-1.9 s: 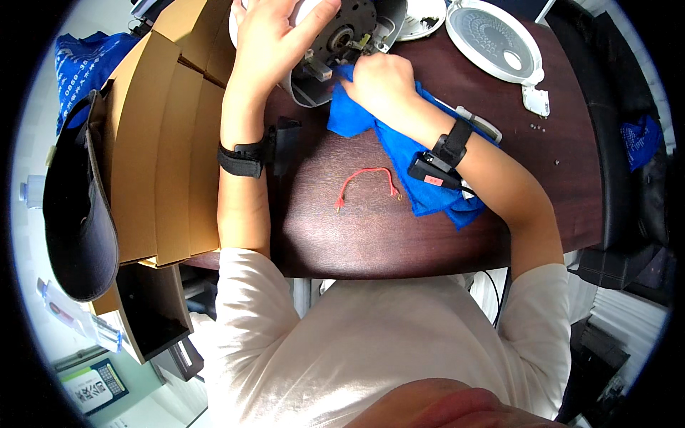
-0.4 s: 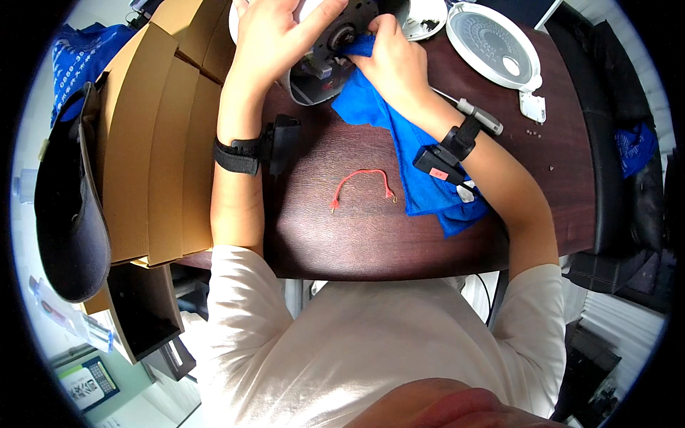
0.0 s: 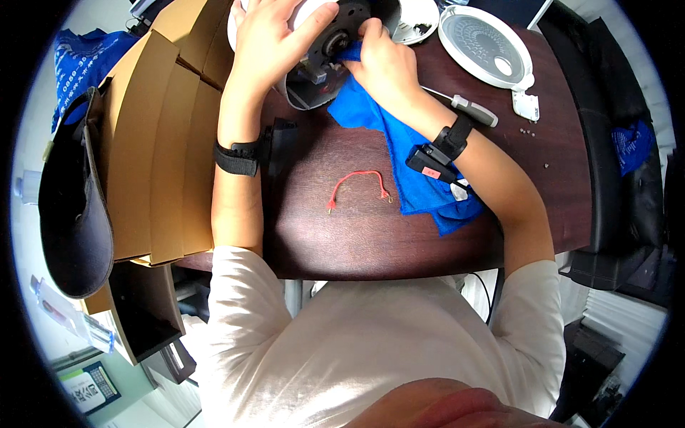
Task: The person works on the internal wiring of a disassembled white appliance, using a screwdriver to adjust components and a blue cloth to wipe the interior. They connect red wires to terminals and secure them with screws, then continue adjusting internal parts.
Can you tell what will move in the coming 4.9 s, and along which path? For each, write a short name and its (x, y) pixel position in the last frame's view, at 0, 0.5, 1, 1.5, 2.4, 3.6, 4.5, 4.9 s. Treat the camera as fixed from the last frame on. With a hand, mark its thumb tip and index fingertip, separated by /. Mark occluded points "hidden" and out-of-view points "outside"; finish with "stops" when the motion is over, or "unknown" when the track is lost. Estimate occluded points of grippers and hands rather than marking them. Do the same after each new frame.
white rice cooker body: (323, 41) (317, 42) (321, 38) (323, 36) (306, 44) (305, 34) (309, 45) (312, 50)
blue cloth: (405, 144) (428, 115) (412, 124) (410, 122) (477, 106) (356, 138) (380, 139) (383, 145)
left hand: (331, 11)/outside (332, 10)/outside (332, 13)/outside (333, 16)/outside (299, 25)/outside (320, 8)/outside (331, 36)/outside (335, 40)/outside
right hand: (349, 61)/(365, 31) (408, 17)/(430, 6) (372, 38)/(374, 19) (379, 40)/(381, 25) (500, 23)/(507, 13) (310, 57)/(297, 56) (302, 130)/(305, 84) (307, 133)/(309, 119)

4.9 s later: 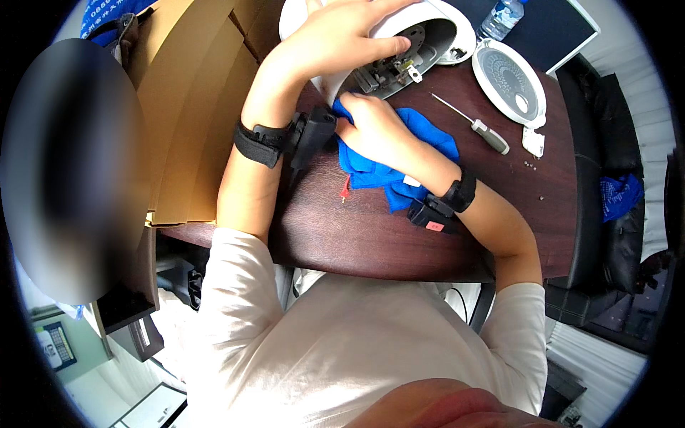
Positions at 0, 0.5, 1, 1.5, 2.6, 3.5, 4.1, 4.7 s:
white rice cooker body: (375, 45) (374, 47) (376, 50) (379, 48) (376, 51) (376, 48) (379, 51) (377, 60)
blue cloth: (407, 150) (417, 153) (442, 138) (443, 140) (448, 140) (455, 139) (459, 143) (568, 169)
right hand: (337, 122)/(341, 110) (378, 113)/(386, 110) (379, 106)/(376, 99) (351, 125)/(347, 108) (372, 123)/(367, 108) (384, 109)/(379, 96) (485, 118)/(479, 92) (633, 161)/(636, 143)

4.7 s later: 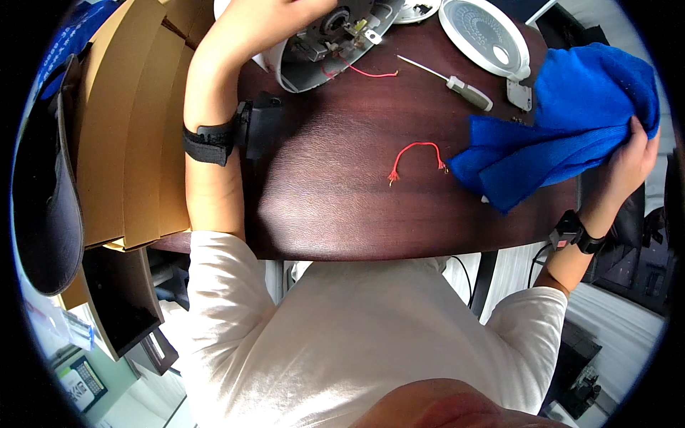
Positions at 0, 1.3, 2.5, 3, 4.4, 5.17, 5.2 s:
blue cloth: (562, 123) (480, 176) stops
thin red internal lead wire: (369, 74) (368, 79) (350, 53) (346, 56) (351, 48) stops
left hand: outside outside outside outside (336, 54)/(344, 64) (336, 52)/(347, 56) (336, 52)/(348, 56)
right hand: (635, 114)/(636, 95) (384, 81)/(388, 86) (350, 42)/(353, 58) (346, 46)/(342, 63) (344, 44)/(338, 68) (354, 44)/(350, 41) (354, 43)/(350, 41)

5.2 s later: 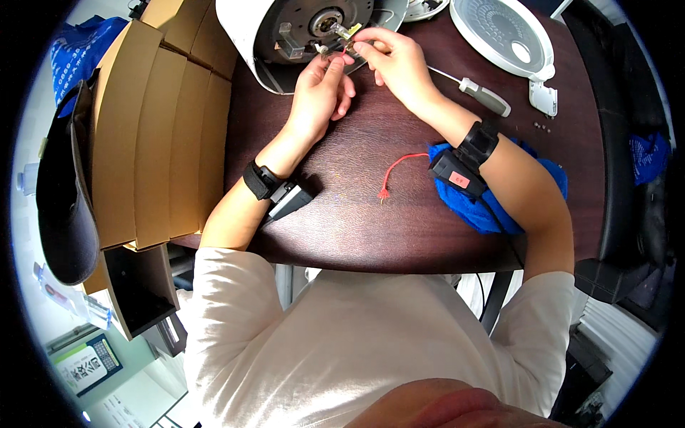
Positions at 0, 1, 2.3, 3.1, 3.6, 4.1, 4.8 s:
left hand: (337, 58)/(352, 61) (344, 52)/(353, 65) (342, 52)/(347, 59) (342, 55)/(342, 49) stops

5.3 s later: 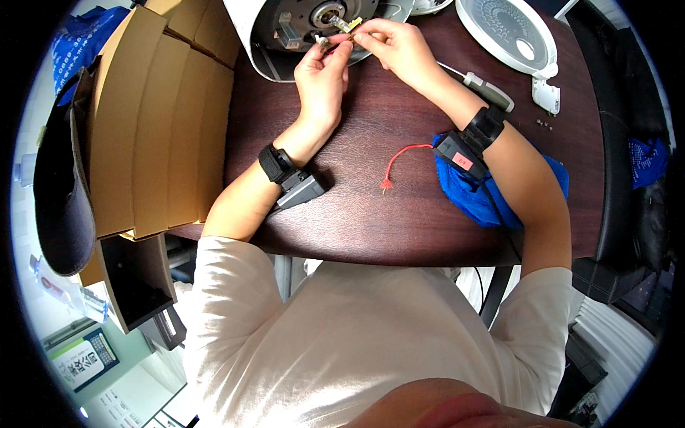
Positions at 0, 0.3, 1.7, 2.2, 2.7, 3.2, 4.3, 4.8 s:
red jumper wire with two terminals: (408, 147) (408, 147) (396, 77) (391, 55) (404, 50) (398, 53) (403, 38) (399, 36)
right hand: (356, 39)/(356, 36) (359, 41)/(363, 38) (377, 70)/(400, 83) (382, 56)/(394, 62) (392, 45)/(403, 48) (384, 49)/(396, 50) (390, 36)/(398, 35) (385, 34)/(393, 31)

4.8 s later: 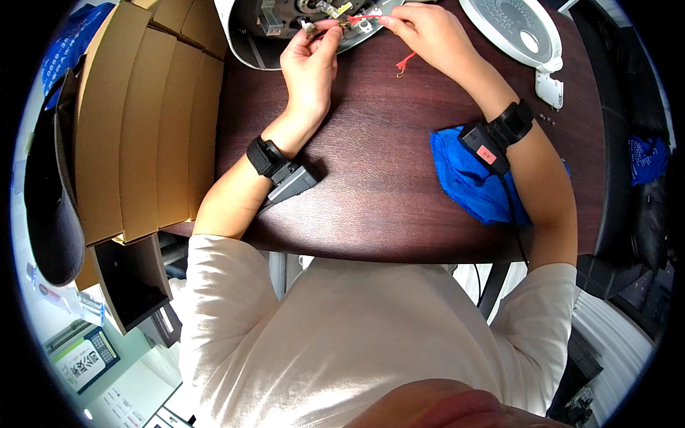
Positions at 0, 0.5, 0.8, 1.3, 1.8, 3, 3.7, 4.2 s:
red jumper wire with two terminals: (396, 24) (396, 24) (398, 23) (377, 29) (382, 30) (393, 22) stops
right hand: (382, 21)/(390, 18) (379, 22)/(389, 22) (381, 19)/(390, 22) (368, 26)/(382, 29) (371, 26)/(384, 29) (381, 17)/(394, 18) stops

